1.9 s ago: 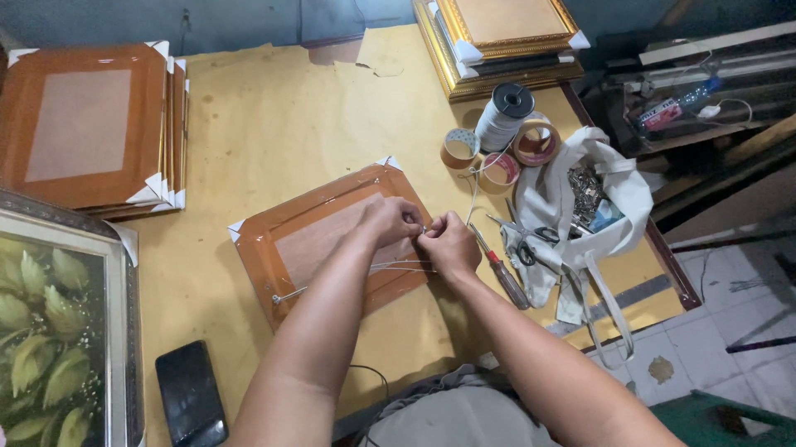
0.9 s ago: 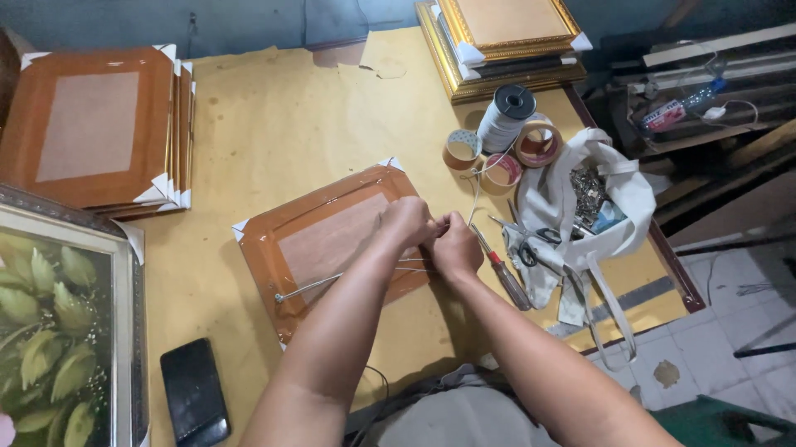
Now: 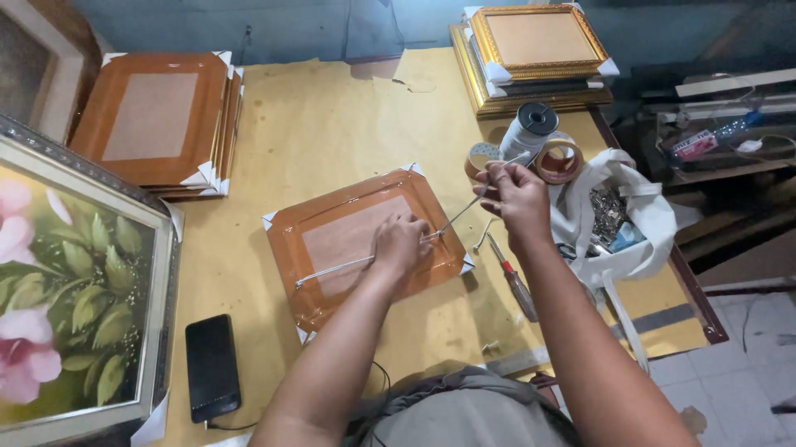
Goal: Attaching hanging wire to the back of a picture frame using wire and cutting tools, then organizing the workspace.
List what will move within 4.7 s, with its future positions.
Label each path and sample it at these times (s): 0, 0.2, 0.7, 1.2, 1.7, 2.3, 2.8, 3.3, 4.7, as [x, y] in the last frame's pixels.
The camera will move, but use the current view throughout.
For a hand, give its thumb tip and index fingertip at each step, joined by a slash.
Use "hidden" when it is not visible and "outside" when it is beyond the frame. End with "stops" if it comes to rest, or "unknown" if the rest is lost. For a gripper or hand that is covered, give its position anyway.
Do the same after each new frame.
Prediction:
gold picture frame with brown taped back: [363, 248] [364, 247] [374, 257] [363, 252] [368, 261] [376, 259] stops
piece of white hanging cord: [429, 237] [431, 235] [433, 259] [393, 288] [388, 269] [415, 259] [421, 268] [392, 267] [398, 253]
left hand: [427, 249]/[424, 236] [423, 244]/[419, 238] [440, 278]/[412, 268] [402, 311]/[390, 290] [394, 268]/[394, 264] [407, 270]/[406, 273] [400, 276]/[393, 292] [406, 276]/[406, 269] [423, 261]/[415, 251]
right hand: [493, 167]/[487, 169] [530, 171]/[519, 161] [532, 167]/[522, 159] [419, 251]/[422, 245] [418, 284]/[406, 274] [492, 205]/[483, 184] [512, 190]/[519, 179] [415, 258]/[408, 247] [406, 246]/[395, 232]

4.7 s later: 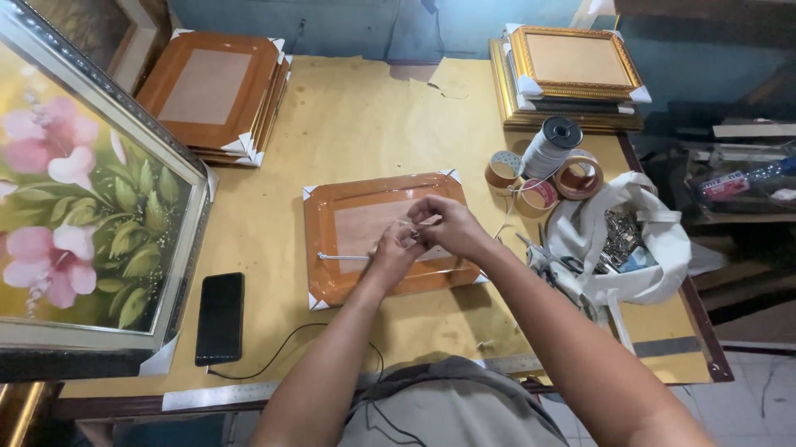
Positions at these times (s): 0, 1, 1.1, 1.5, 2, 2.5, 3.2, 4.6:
gold picture frame with brown taped back: [388, 236] [388, 236] [388, 236] [388, 236] [389, 237] [392, 237] [389, 233] [450, 160]
piece of white hanging cord: [410, 236] [406, 236] [409, 237] [362, 251] [376, 264] [375, 266] [408, 257] hidden
left hand: [433, 247]/[427, 238] [411, 238]/[410, 230] [414, 238]/[415, 241] [420, 231]/[425, 232] [437, 230]/[437, 229] [439, 235]/[439, 236] [439, 276]/[430, 255] [347, 113]/[310, 129]
right hand: [419, 230]/[411, 216] [425, 238]/[421, 238] [427, 235]/[421, 233] [435, 236]/[421, 220] [444, 234]/[456, 209] [447, 230]/[460, 215] [423, 222]/[426, 223] [547, 131]/[539, 137]

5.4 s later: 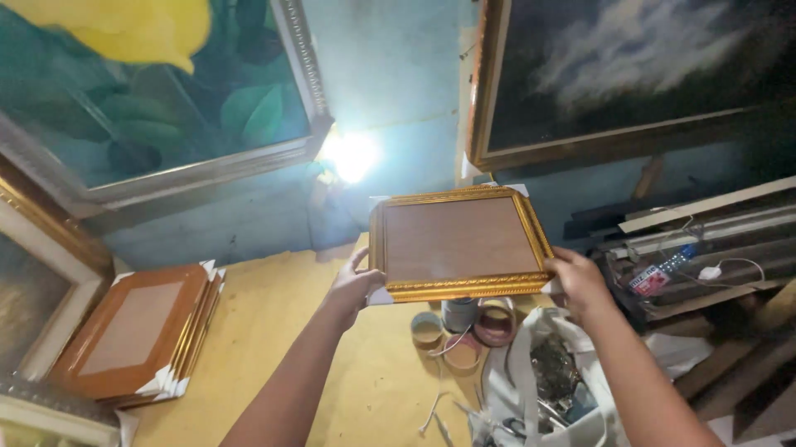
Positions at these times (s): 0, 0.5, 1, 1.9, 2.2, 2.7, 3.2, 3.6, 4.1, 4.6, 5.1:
gold picture frame with brown taped back: [456, 242] [476, 202] [467, 213] [463, 203] stops
left hand: [389, 279]/[365, 250] [429, 226]/[407, 214] [418, 230]/[404, 226] [398, 318]/[388, 306] [398, 318]/[387, 306] [398, 314]/[386, 309] [417, 272]/[410, 279] [412, 252]/[411, 262] [409, 241]/[417, 261] [416, 243]/[414, 262] [394, 252]/[387, 259]
right hand: [539, 259]/[547, 249] [542, 206]/[548, 194] [531, 215]/[533, 206] [463, 237]/[436, 220] [462, 248]/[439, 228] [464, 257]/[438, 230] [461, 269]/[437, 225] [462, 270]/[438, 219] [460, 267]/[436, 222] [461, 265]/[436, 224] [464, 254]/[443, 226]

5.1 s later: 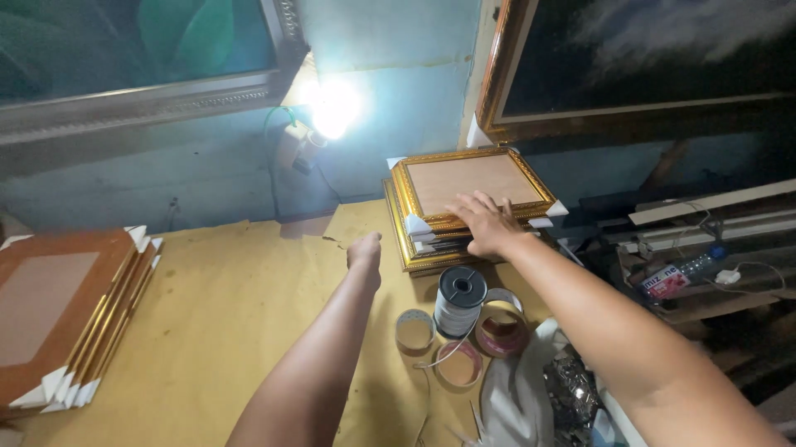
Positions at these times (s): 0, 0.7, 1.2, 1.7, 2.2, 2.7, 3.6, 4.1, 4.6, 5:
orange tape roll with dotted core: [414, 333] [414, 333] [414, 333] [414, 333] [414, 333] [414, 333] [414, 333] [421, 326] [513, 363] [619, 435]
tan tape roll with pink core: [458, 365] [458, 365] [458, 365] [458, 365] [458, 365] [458, 365] [458, 365] [463, 356] [552, 359] [620, 377]
white canvas tote bag: [553, 391] [553, 391] [553, 391] [553, 391] [553, 391] [553, 391] [553, 391] [553, 391] [553, 391] [568, 401]
left hand: [384, 236]/[374, 244] [275, 399]/[276, 380] outside outside outside outside outside [429, 373]/[431, 347] [531, 408]/[539, 390] outside/[537, 400]
right hand: [473, 245]/[449, 208] [316, 407]/[323, 365] outside outside outside outside outside [464, 396]/[459, 384] [555, 351]/[554, 352] [604, 398]/[636, 387]

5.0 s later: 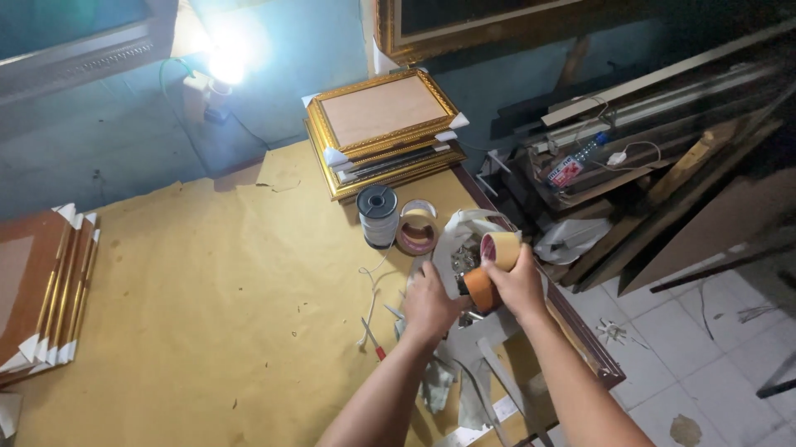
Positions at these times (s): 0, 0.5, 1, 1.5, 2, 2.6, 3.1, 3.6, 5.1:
tan tape roll with pink core: [500, 250] hidden hidden hidden [473, 254] [473, 254] [473, 254] [473, 254] hidden
large brown tape roll: [417, 228] [417, 228] [419, 223] [444, 272] [425, 293] stops
screwdriver with red collar: [378, 349] [378, 349] [378, 349] [378, 349] [378, 349] [339, 421] outside outside hidden
black-handled scissors: [423, 337] [423, 337] [423, 337] [423, 337] [400, 311] [425, 330] [410, 333] [386, 323] hidden
pale cloth rag: [438, 382] [438, 382] [438, 382] [438, 382] [427, 374] [417, 347] [413, 349] [405, 398] [484, 303]
white canvas tote bag: [479, 279] [467, 288] [459, 289] [475, 269] [477, 285] [477, 285] [477, 285] [477, 285] [470, 278]
left hand: [470, 304]/[434, 277] [404, 260]/[403, 267] [412, 265]/[408, 263] [401, 238]/[405, 235] [370, 289]/[359, 285] [367, 376]/[356, 364] [377, 383]/[364, 370] [383, 345]/[380, 321] [383, 266]/[386, 267]
right hand: [480, 264]/[506, 253] [441, 217]/[449, 222] [423, 222]/[422, 220] [453, 264]/[455, 250] [417, 327]/[414, 320] [409, 366]/[401, 351] [407, 370]/[417, 339] [389, 349]/[382, 314] [482, 274]/[474, 267]

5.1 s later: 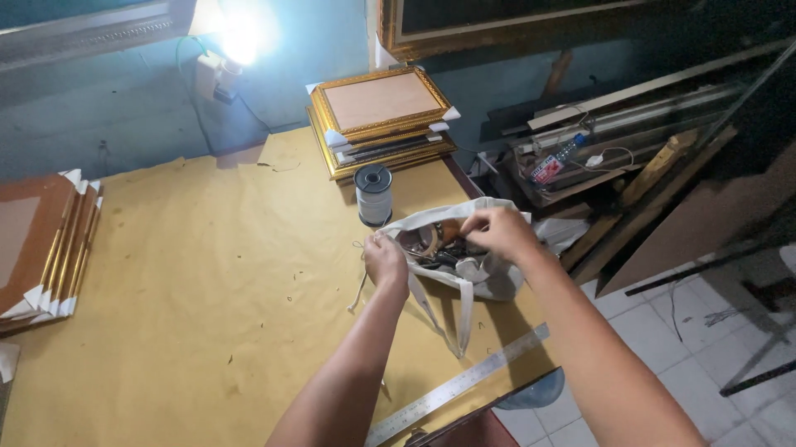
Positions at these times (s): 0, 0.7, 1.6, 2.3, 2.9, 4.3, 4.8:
orange tape roll with dotted core: [450, 231] [472, 247] hidden hidden hidden hidden hidden
large brown tape roll: [420, 240] [435, 230] hidden hidden hidden hidden hidden
white canvas tote bag: [458, 252] [460, 241] [468, 238] [515, 196] [646, 292] hidden hidden
left hand: [378, 233]/[381, 237] [450, 90]/[407, 88] [465, 34]/[453, 39] [506, 211]/[487, 167] [654, 248]/[641, 185] [530, 294]/[539, 285] [318, 356]/[306, 330]
right hand: [468, 240]/[461, 234] [488, 148]/[500, 176] [471, 189]/[468, 179] outside/[724, 5] [691, 203]/[681, 205] [568, 314]/[568, 304] [412, 290]/[403, 273]

